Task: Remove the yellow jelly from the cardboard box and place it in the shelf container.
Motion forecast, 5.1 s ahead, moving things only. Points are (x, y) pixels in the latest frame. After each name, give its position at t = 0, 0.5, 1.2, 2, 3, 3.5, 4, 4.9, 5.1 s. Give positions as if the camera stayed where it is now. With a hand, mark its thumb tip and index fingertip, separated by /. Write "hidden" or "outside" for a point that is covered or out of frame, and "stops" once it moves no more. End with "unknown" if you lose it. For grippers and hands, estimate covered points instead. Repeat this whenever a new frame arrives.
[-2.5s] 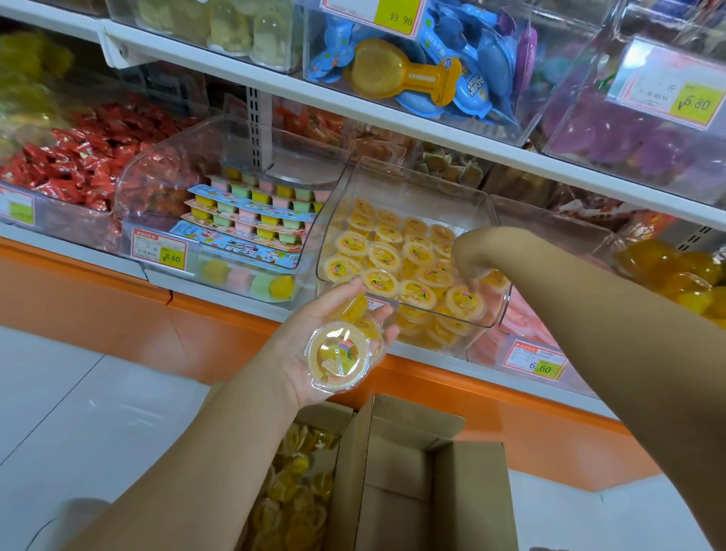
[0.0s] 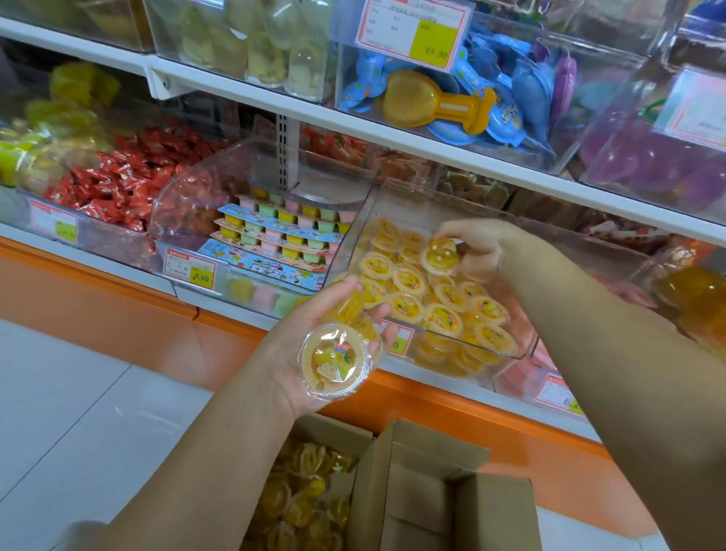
yellow jelly cup with printed lid: hidden hidden (333, 353) (311, 336) (462, 253) hidden hidden hidden hidden
yellow jelly cup: hidden hidden (342, 286) (416, 257) (415, 259) (415, 259) (415, 259) (415, 259) hidden
yellow jelly cup: hidden hidden (358, 323) (331, 310) (306, 299) (347, 306) (420, 275) hidden hidden
right hand: (426, 240)/(425, 240) (405, 225)/(408, 227) (352, 252)/(359, 282) (421, 248)/(430, 265) (472, 262)/(471, 260) (467, 256)/(465, 256) (440, 257)/(437, 255) (491, 251)/(482, 250) (495, 269)/(480, 245)

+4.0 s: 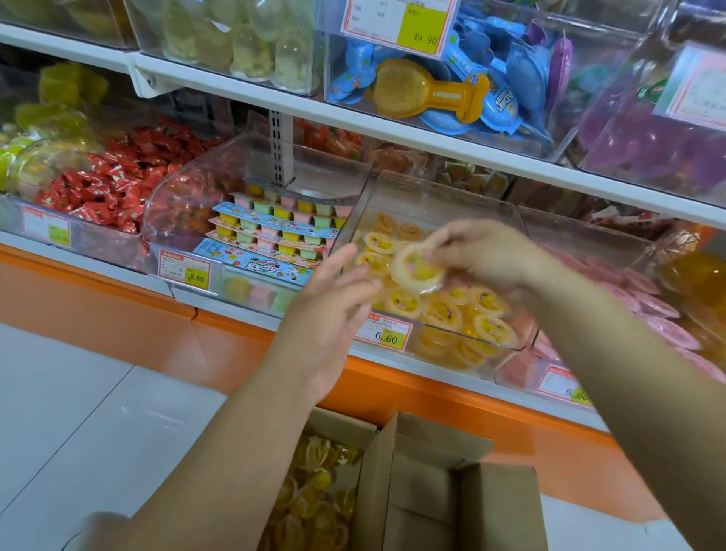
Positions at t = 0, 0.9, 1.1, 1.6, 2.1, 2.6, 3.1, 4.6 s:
left hand: (373, 284)/(358, 245) (314, 339)/(318, 339) (301, 414)/(296, 410) (291, 519)/(277, 530) (282, 534)/(282, 526) (293, 518)/(293, 525) (296, 509)/(302, 538) (344, 469)/(354, 448)
right hand: (436, 249)/(433, 247) (489, 241)/(479, 240) (492, 259)/(476, 236) (307, 515)/(310, 516) (299, 533)/(320, 522) (305, 509)/(322, 526) (312, 510)/(317, 532) (368, 466)/(358, 460)

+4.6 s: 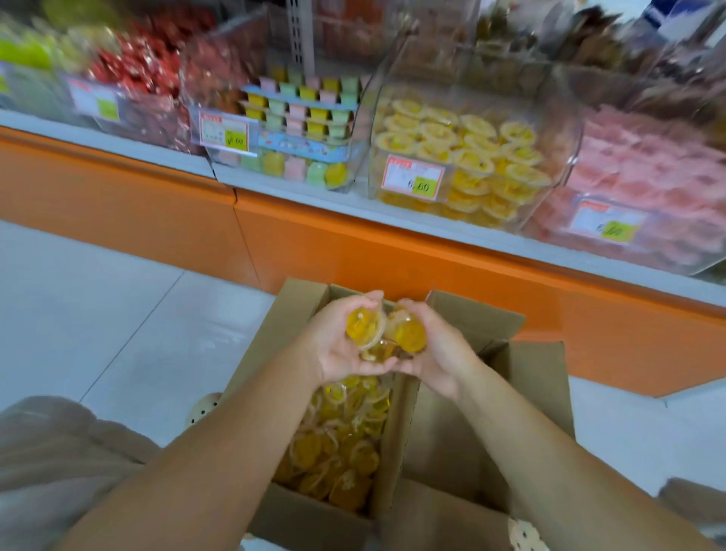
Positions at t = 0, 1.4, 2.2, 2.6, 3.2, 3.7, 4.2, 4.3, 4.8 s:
yellow jelly cup: (364, 326) (320, 112) (318, 125) (324, 127) (331, 124) (368, 136) (338, 118) (337, 115) (346, 125)
yellow jelly cup: (380, 350) (352, 128) (350, 141) (355, 143) (364, 140) (369, 131) (372, 124) (370, 121) (378, 132)
yellow jelly cup: (406, 332) (409, 47) (408, 54) stops
yellow jelly cup: hidden (344, 98) (344, 113) (348, 115) (358, 109) (389, 107) (486, 84) (479, 105) hidden
left hand: (382, 303)/(390, 291) (337, 73)/(347, 69) (333, 83)/(342, 83) (338, 87)/(346, 86) (347, 84)/(357, 79) (382, 96)/(384, 78) (353, 77)/(375, 97) (349, 76)/(369, 96) (358, 85)/(378, 102)
right hand: (403, 304)/(393, 303) (418, 82)/(429, 91) (441, 102)/(445, 106) (449, 101)/(448, 102) (449, 74)/(446, 83) (372, 87)/(388, 104) (493, 71)/(501, 75) (492, 92)/(497, 99) (474, 88)/(473, 89)

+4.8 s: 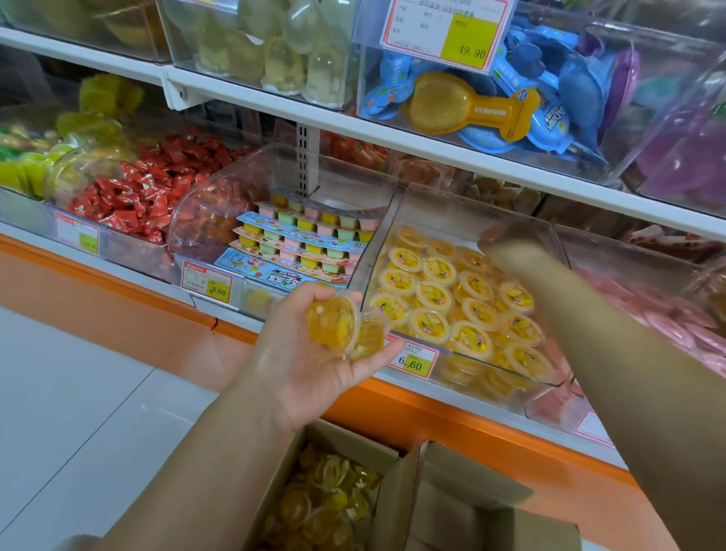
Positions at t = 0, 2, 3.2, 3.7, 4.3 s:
yellow jelly cup: (334, 324) (512, 266) hidden hidden hidden
yellow jelly cup: (369, 334) (360, 340) (419, 229) (416, 232) (414, 246)
left hand: (350, 288)/(371, 296) (365, 319)/(372, 291) (295, 288)/(309, 272) (295, 293)/(309, 280) (291, 424)/(305, 426)
right hand: (474, 243)/(473, 240) (480, 232)/(475, 239) (421, 218)/(420, 220) (427, 224)/(423, 217) (460, 322)/(456, 303)

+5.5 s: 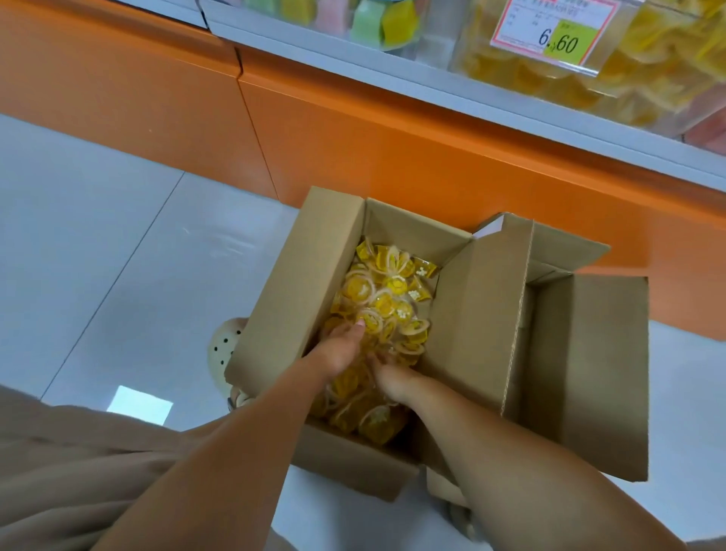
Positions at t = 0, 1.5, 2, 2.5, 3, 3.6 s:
handful of yellow jelly cups: hidden (362, 329) (412, 295) (482, 248) (625, 55) outside
handful of yellow jelly cups: hidden (409, 334) (462, 293) (592, 248) outside outside
left hand: (359, 318)/(352, 320) (373, 287)/(388, 304) (426, 241)/(441, 272) (501, 133)/(543, 194) outside outside
right hand: (367, 348)/(378, 346) (412, 298)/(388, 310) (456, 255)/(422, 252) (593, 176)/(534, 179) outside outside

